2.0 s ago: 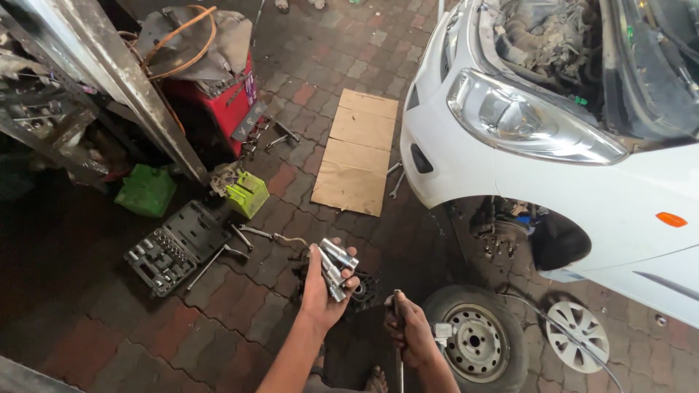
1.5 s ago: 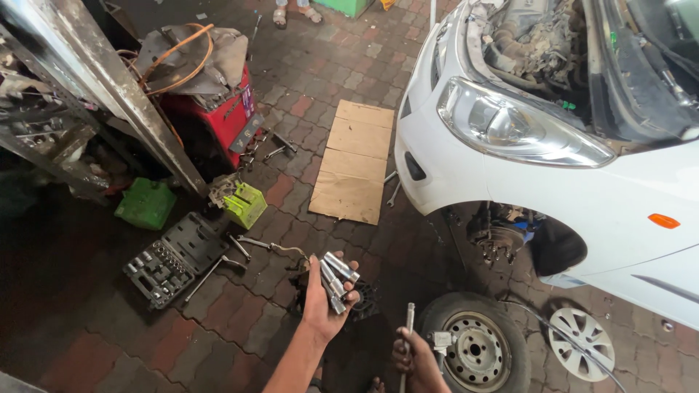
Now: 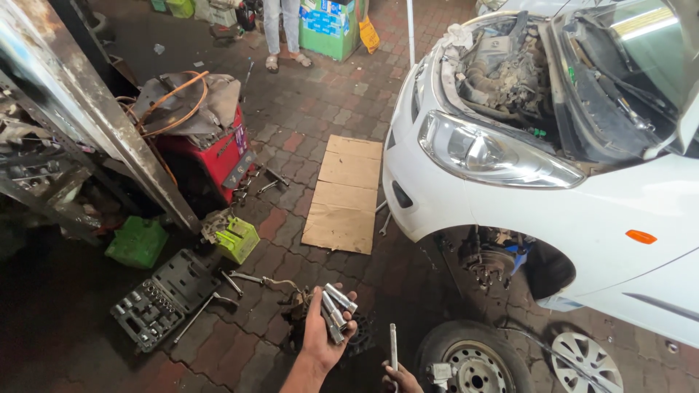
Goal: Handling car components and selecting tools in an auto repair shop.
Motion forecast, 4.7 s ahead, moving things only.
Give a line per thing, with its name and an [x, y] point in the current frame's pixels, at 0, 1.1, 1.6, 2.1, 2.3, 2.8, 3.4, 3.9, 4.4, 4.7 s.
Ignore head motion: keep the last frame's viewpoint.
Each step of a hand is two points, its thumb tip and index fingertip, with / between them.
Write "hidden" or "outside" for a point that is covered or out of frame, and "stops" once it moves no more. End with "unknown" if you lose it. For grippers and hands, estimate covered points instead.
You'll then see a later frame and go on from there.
bunch of chrome deep sockets: [336, 310] [332, 307] [329, 288] [338, 286] [341, 293] [342, 297] [338, 296] [341, 298] [355, 302] [351, 307]
long steel socket extension bar: [393, 355] [386, 360] [384, 359] [377, 363] [373, 371] [372, 377] [370, 377] [371, 377] [378, 378] [376, 374]
left hand: [316, 289]/[338, 287] [314, 287]/[333, 284] [307, 270]/[330, 265] [315, 266]/[342, 261] [317, 272]/[347, 268] [333, 291]/[347, 270] [324, 299]/[342, 271] [333, 302]/[343, 275] [367, 314]/[361, 283] [357, 304]/[356, 288]
right hand: [386, 367]/[382, 362] [380, 374]/[375, 366] [378, 371]/[370, 359] [382, 374]/[365, 372] [376, 383]/[361, 378] [374, 391]/[363, 383] [370, 392]/[363, 377] outside/[362, 379] [380, 390]/outside [380, 383]/outside

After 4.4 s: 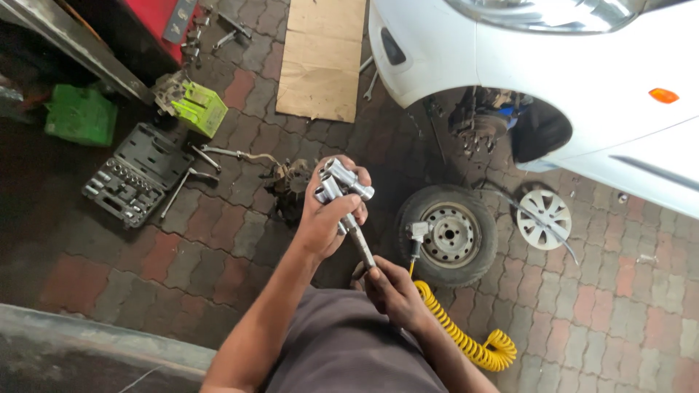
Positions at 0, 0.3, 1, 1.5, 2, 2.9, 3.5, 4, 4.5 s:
bunch of chrome deep sockets: [342, 189] [338, 192] [260, 283] [293, 247] [330, 234] [344, 245] [343, 248] [350, 232] [350, 232]
long steel socket extension bar: [368, 257] [367, 253] [420, 263] [385, 219] [370, 205] [356, 210] [375, 199] [376, 194] [376, 200]
left hand: [357, 201]/[349, 165] [344, 189]/[342, 170] [249, 268]/[252, 268] [289, 237]/[286, 235] [336, 235]/[335, 236] [348, 250]/[343, 246] [350, 250]/[347, 251] [346, 234]/[343, 232] [275, 192]/[280, 193]
right hand: [370, 268]/[357, 274] [371, 263]/[362, 271] [419, 271]/[410, 261] [383, 220]/[380, 215] [367, 203]/[367, 203] [351, 209]/[352, 207] [371, 195]/[369, 197] [373, 189]/[375, 191] [377, 192]/[377, 198]

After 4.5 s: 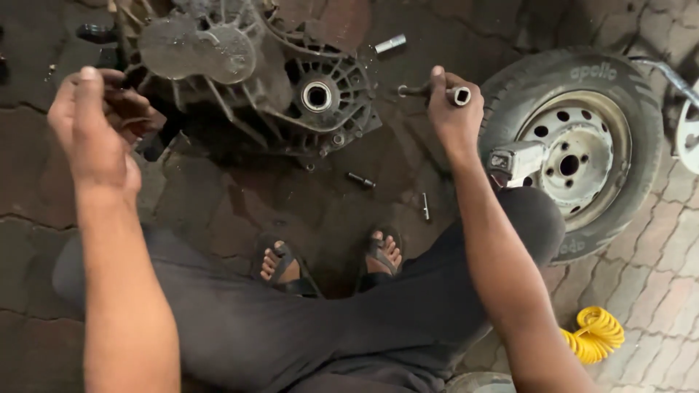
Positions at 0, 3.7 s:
long steel socket extension bar: [434, 93] [419, 242]
left hand: [88, 77]/[116, 82] outside
right hand: [439, 68]/[434, 87] [410, 187]/[431, 176]

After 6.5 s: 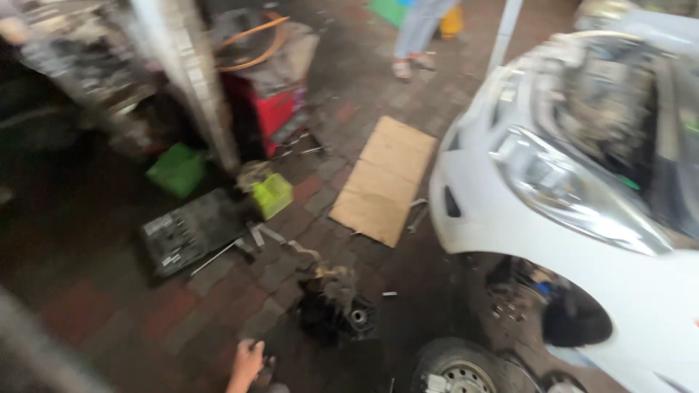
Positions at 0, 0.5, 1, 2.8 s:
left hand: [270, 344]/[263, 340] [182, 342]/[179, 347] [213, 364]/[210, 368] outside

